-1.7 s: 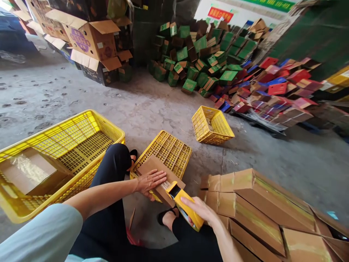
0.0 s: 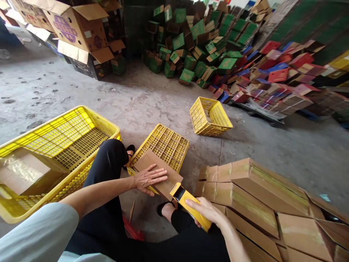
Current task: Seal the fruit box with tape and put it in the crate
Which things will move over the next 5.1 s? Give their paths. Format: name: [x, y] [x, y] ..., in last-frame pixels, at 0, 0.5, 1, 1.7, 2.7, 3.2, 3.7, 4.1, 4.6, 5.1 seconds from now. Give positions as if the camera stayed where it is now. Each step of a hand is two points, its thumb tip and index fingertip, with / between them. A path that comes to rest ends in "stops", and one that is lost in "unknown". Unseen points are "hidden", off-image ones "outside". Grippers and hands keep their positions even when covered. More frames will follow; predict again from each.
yellow tape dispenser: [191, 206] [191, 205] [196, 212] [198, 213] [202, 217] [198, 213] [192, 208] [192, 210] [192, 207] [192, 203]
right hand: [185, 197]/[189, 209] [186, 198]/[190, 209] [189, 203]/[195, 213] [192, 204]/[197, 215] [195, 209]/[201, 218] [190, 204]/[197, 215] [187, 202]/[190, 212] [186, 200]/[191, 214] unknown

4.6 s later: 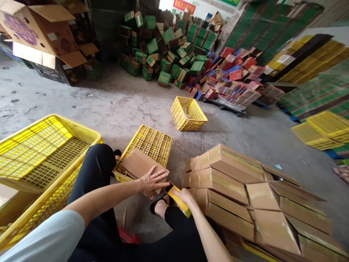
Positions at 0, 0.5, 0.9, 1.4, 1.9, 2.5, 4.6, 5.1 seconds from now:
yellow tape dispenser: [178, 194] [177, 190] [175, 186] [175, 188] [176, 191] [179, 194] [172, 186] [173, 185]
left hand: [153, 199]/[170, 184] [162, 207]/[169, 200] [157, 162]/[159, 166] [160, 160]/[162, 172] [165, 164]/[161, 174] [165, 170]/[164, 173] [153, 162]/[153, 159] [155, 165]/[152, 154]

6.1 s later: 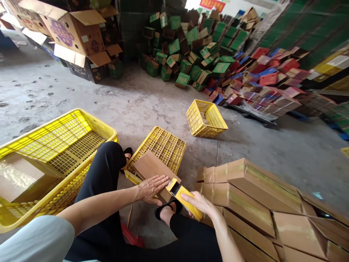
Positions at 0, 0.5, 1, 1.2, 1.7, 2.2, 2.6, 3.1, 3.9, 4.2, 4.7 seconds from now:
small brown cardboard box: [156, 175] [156, 175] [156, 176] [156, 177] [156, 176] [153, 175] [154, 176] [165, 184] [145, 173] [152, 175] [155, 176]
yellow tape dispenser: [185, 199] [192, 206] [195, 211] [195, 211] [195, 212] [194, 213] [193, 211] [207, 214] [170, 166] [178, 176] [181, 175]
left hand: [161, 207]/[169, 181] [168, 214]/[176, 187] [167, 214]/[177, 189] [168, 217]/[179, 191] [169, 216]/[180, 192] [165, 211]/[180, 186] [163, 207]/[183, 186] [168, 212]/[192, 183] [139, 189]/[148, 155] [147, 186]/[156, 159] [151, 184]/[162, 157]
right hand: [182, 194]/[186, 203] [189, 201]/[191, 208] [192, 206]/[194, 212] [191, 206]/[193, 212] [194, 210]/[194, 215] [190, 208]/[193, 215] [187, 206]/[192, 214] [201, 208]/[206, 216] [160, 158]/[171, 168] [169, 164]/[177, 178] [174, 162]/[180, 178]

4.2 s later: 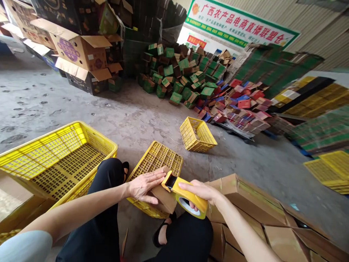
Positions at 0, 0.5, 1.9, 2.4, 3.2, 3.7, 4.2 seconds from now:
small brown cardboard box: [160, 194] [162, 194] [162, 191] [164, 192] [168, 194] stops
yellow tape dispenser: [186, 194] [188, 194] [189, 201] [194, 218] [197, 236] [200, 250] [195, 243]
left hand: [155, 206]/[165, 178] [159, 204]/[168, 175] [161, 204]/[172, 178] [165, 202]/[176, 179] [164, 213]/[182, 185] [165, 213]/[182, 186] [166, 213]/[182, 193]
right hand: [177, 183]/[185, 197] [181, 181]/[187, 197] [184, 190]/[188, 205] [191, 204]/[193, 219] [196, 220]/[192, 240] [199, 228]/[198, 256] [194, 229]/[189, 246]

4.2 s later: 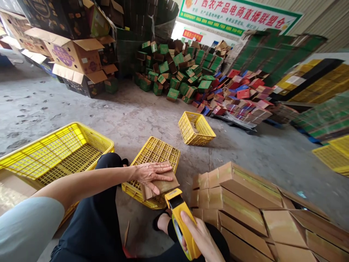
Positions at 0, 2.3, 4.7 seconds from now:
yellow tape dispenser: [183, 222] [194, 200] [183, 192]
left hand: [157, 197]/[173, 179] [169, 198]/[175, 178] [164, 149]/[160, 162]
right hand: [182, 208]/[179, 225] [192, 191]/[195, 202] [181, 180]/[185, 194]

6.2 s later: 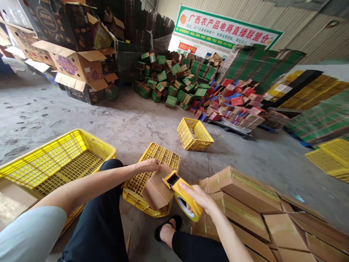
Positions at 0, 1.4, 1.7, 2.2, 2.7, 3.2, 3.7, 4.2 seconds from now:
small brown cardboard box: [160, 188] [164, 188] [164, 189] [166, 189] [165, 189] [150, 181] [159, 186] [153, 193]
yellow tape dispenser: [184, 196] [196, 213] [198, 221] [195, 223] [191, 224] [168, 193] [173, 185] [156, 181]
left hand: [163, 166]/[159, 169] [163, 203]/[173, 175] [161, 205]/[174, 180] [167, 211]/[182, 190] [170, 204]/[180, 186] [153, 156]/[151, 156] [149, 155]/[153, 162] [147, 156]/[150, 160]
right hand: [179, 182]/[184, 198] [191, 198]/[194, 211] [195, 207]/[197, 221] [196, 213]/[194, 224] [192, 213]/[188, 223] [168, 187]/[167, 196] [168, 177]/[172, 189] [151, 169]/[153, 178]

